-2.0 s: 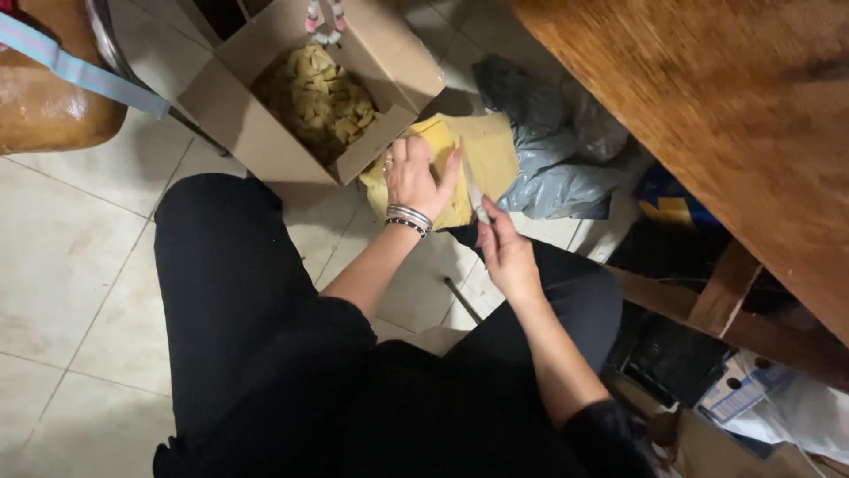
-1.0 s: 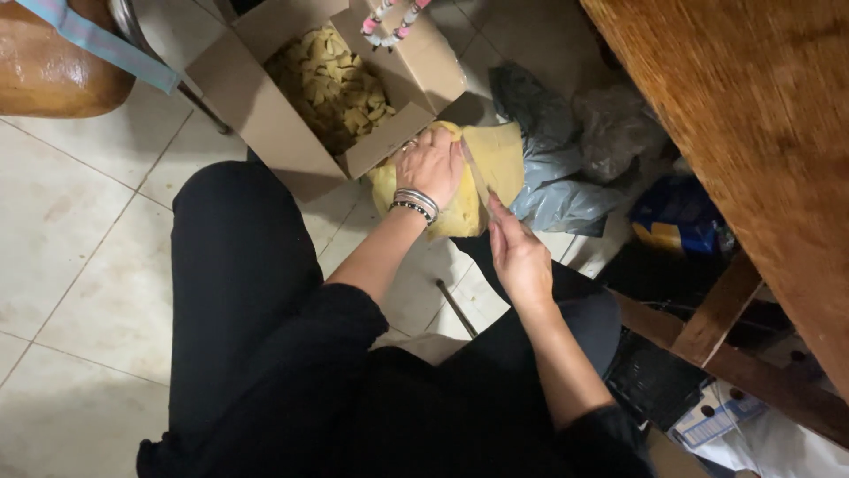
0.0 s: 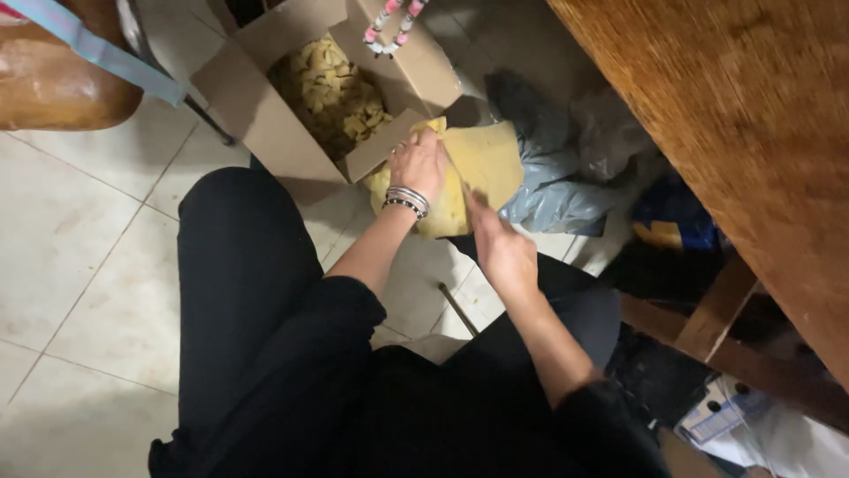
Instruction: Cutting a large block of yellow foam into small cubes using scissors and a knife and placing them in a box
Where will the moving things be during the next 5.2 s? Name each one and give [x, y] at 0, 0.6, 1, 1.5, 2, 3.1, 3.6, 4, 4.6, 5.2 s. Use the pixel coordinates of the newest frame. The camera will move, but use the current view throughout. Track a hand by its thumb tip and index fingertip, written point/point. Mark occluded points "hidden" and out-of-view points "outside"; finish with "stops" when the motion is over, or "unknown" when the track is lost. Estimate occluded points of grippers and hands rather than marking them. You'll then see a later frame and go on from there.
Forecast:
large yellow foam block: [458, 175] [455, 176] [450, 164] [448, 154] [447, 159] [449, 166] [444, 162] [444, 167] [446, 152] [457, 163]
knife: [462, 181] [467, 239] [484, 221] [459, 158] [482, 237] [453, 202] [451, 162] [450, 176] [449, 158] [455, 219]
left hand: [444, 148]/[437, 148] [465, 181]/[423, 187] [435, 147]/[427, 170] [445, 147]/[436, 167] [445, 148]/[434, 166] [425, 131]/[426, 154] [426, 137]/[429, 148] [425, 141]/[426, 155] [435, 148]/[435, 151] [478, 164]/[420, 161]
right hand: [477, 225]/[473, 202] [477, 268]/[474, 246] [493, 261]/[491, 236] [465, 185]/[458, 163] [496, 266]/[494, 246] [476, 247]/[466, 214] [476, 202]/[462, 176] [473, 215]/[456, 184] [471, 194]/[461, 171] [462, 258]/[458, 226]

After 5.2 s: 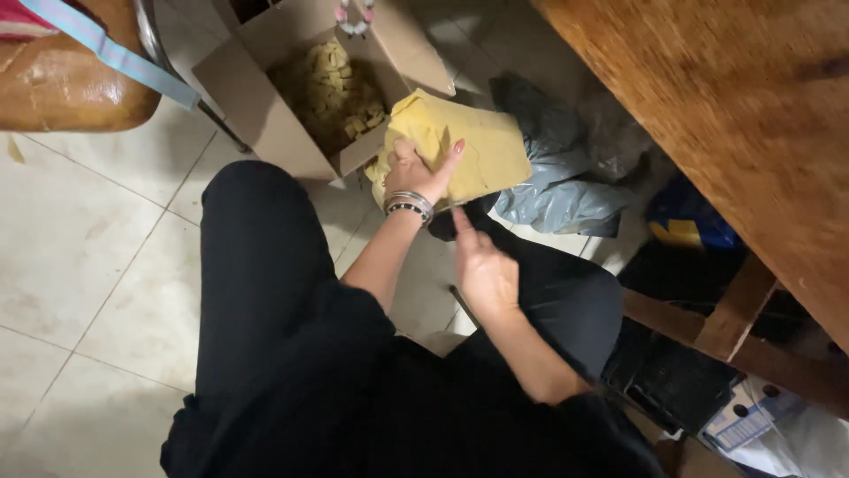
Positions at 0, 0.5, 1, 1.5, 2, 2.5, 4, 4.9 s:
knife: [454, 206] [453, 203] [441, 150] [447, 153] [452, 212] [448, 220] [441, 205] [447, 186]
left hand: [472, 149]/[418, 152] [427, 128]/[418, 145] [425, 131]/[431, 145] [431, 127]/[435, 146] [423, 126]/[425, 141] [438, 142]/[407, 154] [428, 144]/[407, 149] [399, 140]/[403, 150]
right hand: [462, 244]/[457, 212] [470, 243]/[465, 215] [450, 181]/[443, 152] [464, 187]/[453, 161] [467, 245]/[462, 219] [453, 251]/[450, 228] [462, 259]/[457, 233] [467, 231]/[462, 206]

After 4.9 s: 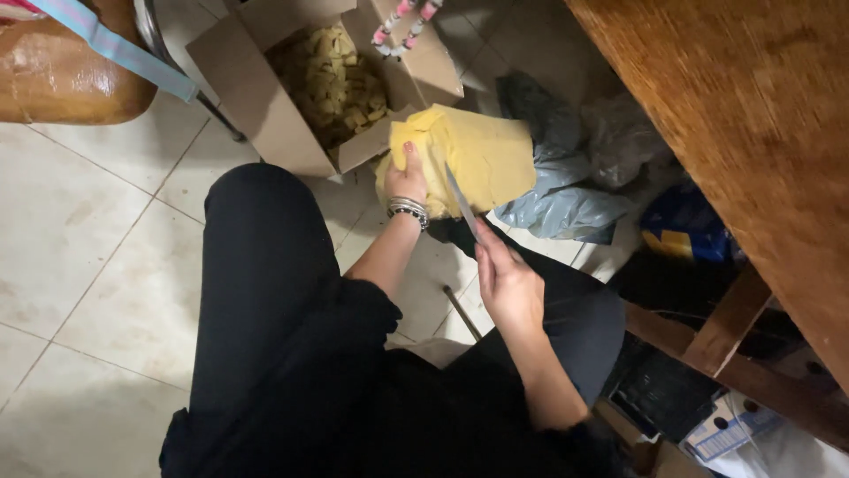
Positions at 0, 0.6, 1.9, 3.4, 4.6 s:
large yellow foam block: [464, 159] [461, 166] [467, 173] [484, 165] [468, 164]
knife: [462, 203] [438, 180] [456, 218] [466, 173] [441, 156]
left hand: [410, 146]/[411, 155] [409, 146]/[411, 155] [435, 142]/[425, 160] [444, 161]/[411, 162] [434, 176]/[431, 174]
right hand: [480, 251]/[476, 224] [459, 221]/[446, 189] [476, 260]/[456, 222] [482, 214]/[478, 187] [452, 187]/[445, 169]

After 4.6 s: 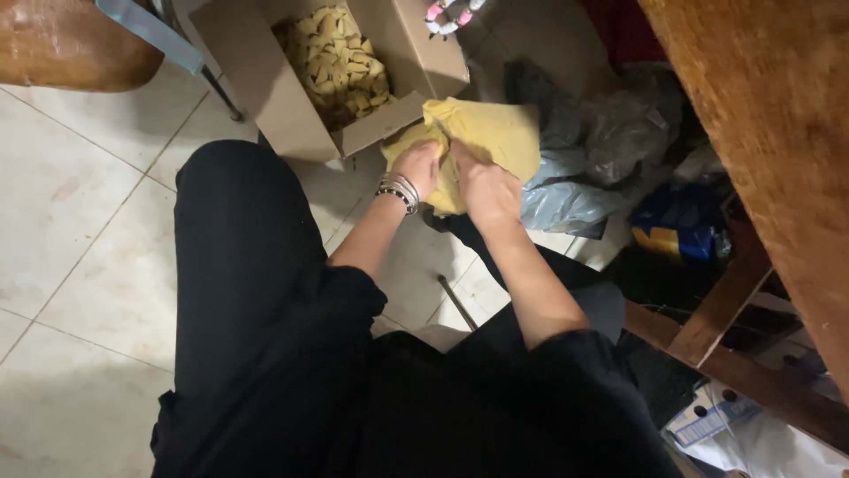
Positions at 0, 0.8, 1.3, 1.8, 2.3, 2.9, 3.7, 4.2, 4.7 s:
knife: [448, 138] [454, 223] [456, 235] [469, 193] [458, 178] [444, 232] [497, 157] [495, 154] [531, 134]
left hand: [437, 160]/[433, 158] [427, 142]/[415, 148] [480, 169]/[413, 163] [434, 166]/[413, 169] [440, 164]/[424, 163] [422, 166]/[418, 169] [461, 210]/[422, 183] [457, 212]/[437, 212] [447, 214]/[426, 219]
right hand: [458, 169]/[451, 152] [468, 264]/[463, 238] [456, 259]/[455, 234] [486, 239]/[483, 212] [471, 210]/[463, 186] [460, 272]/[453, 243] [463, 193]/[499, 166] [450, 185]/[492, 165] [493, 157]/[534, 136]

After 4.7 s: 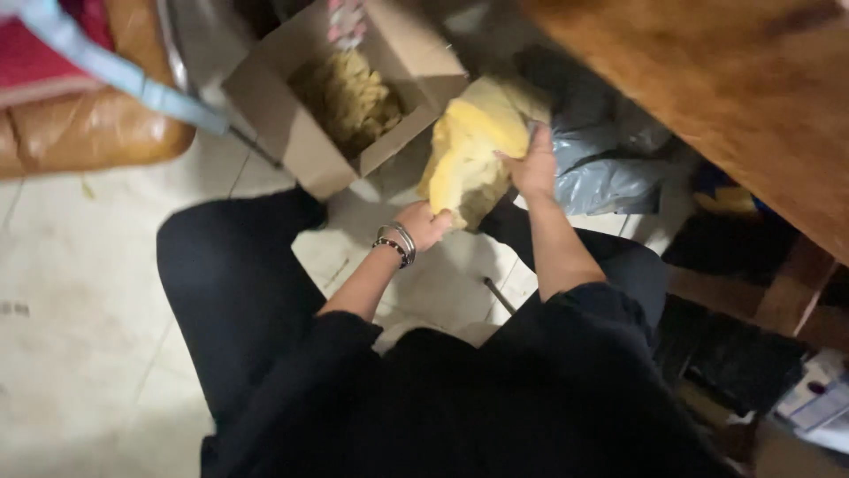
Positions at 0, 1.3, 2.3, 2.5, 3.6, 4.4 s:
large yellow foam block: [483, 149] [499, 147] [490, 150] [485, 151] [491, 170] [468, 143]
knife: [533, 119] [456, 111] [489, 86] [482, 80] [563, 110] [544, 142]
thin yellow foam slice: hidden [444, 206] [455, 201] [450, 202] [383, 129] [390, 139]
left hand: [454, 210]/[441, 219] [467, 168]/[442, 159] [443, 192]/[444, 203] [441, 200]/[440, 210] [396, 135]/[365, 132] [401, 146]/[370, 129]
right hand: [499, 149]/[538, 121] [463, 178]/[482, 126] [483, 157]/[511, 109] [479, 153]/[505, 102] [533, 132]/[568, 109] [527, 163]/[548, 149]

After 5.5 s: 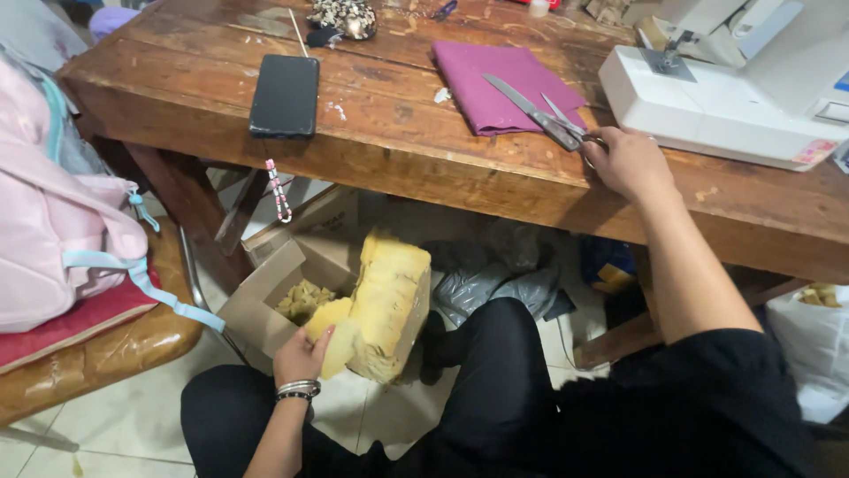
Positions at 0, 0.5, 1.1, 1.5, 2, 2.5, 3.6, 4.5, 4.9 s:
metal scissors: [573, 127] [597, 156] [426, 239] [343, 278] [319, 273] [313, 284] [307, 281] [310, 281] [317, 270]
thin yellow foam slice: [332, 336] [308, 299] [281, 287] [273, 266] [264, 250] [256, 262] [246, 269] [259, 265] [284, 266]
left hand: [332, 331]/[309, 351] [329, 322]/[323, 309] [307, 310]/[249, 310] [304, 291]/[283, 277] [299, 255]/[287, 257] [291, 259]/[281, 266] [276, 256]/[270, 267] [290, 263]/[282, 270] [310, 277]/[299, 274]
right hand: [586, 144]/[590, 138] [613, 191]/[622, 155] [613, 284]/[609, 265] [344, 309]/[347, 304] [314, 295]/[322, 291] [311, 303]/[317, 308] [304, 292]/[310, 307] [309, 302]/[312, 307] [310, 280]/[322, 293]

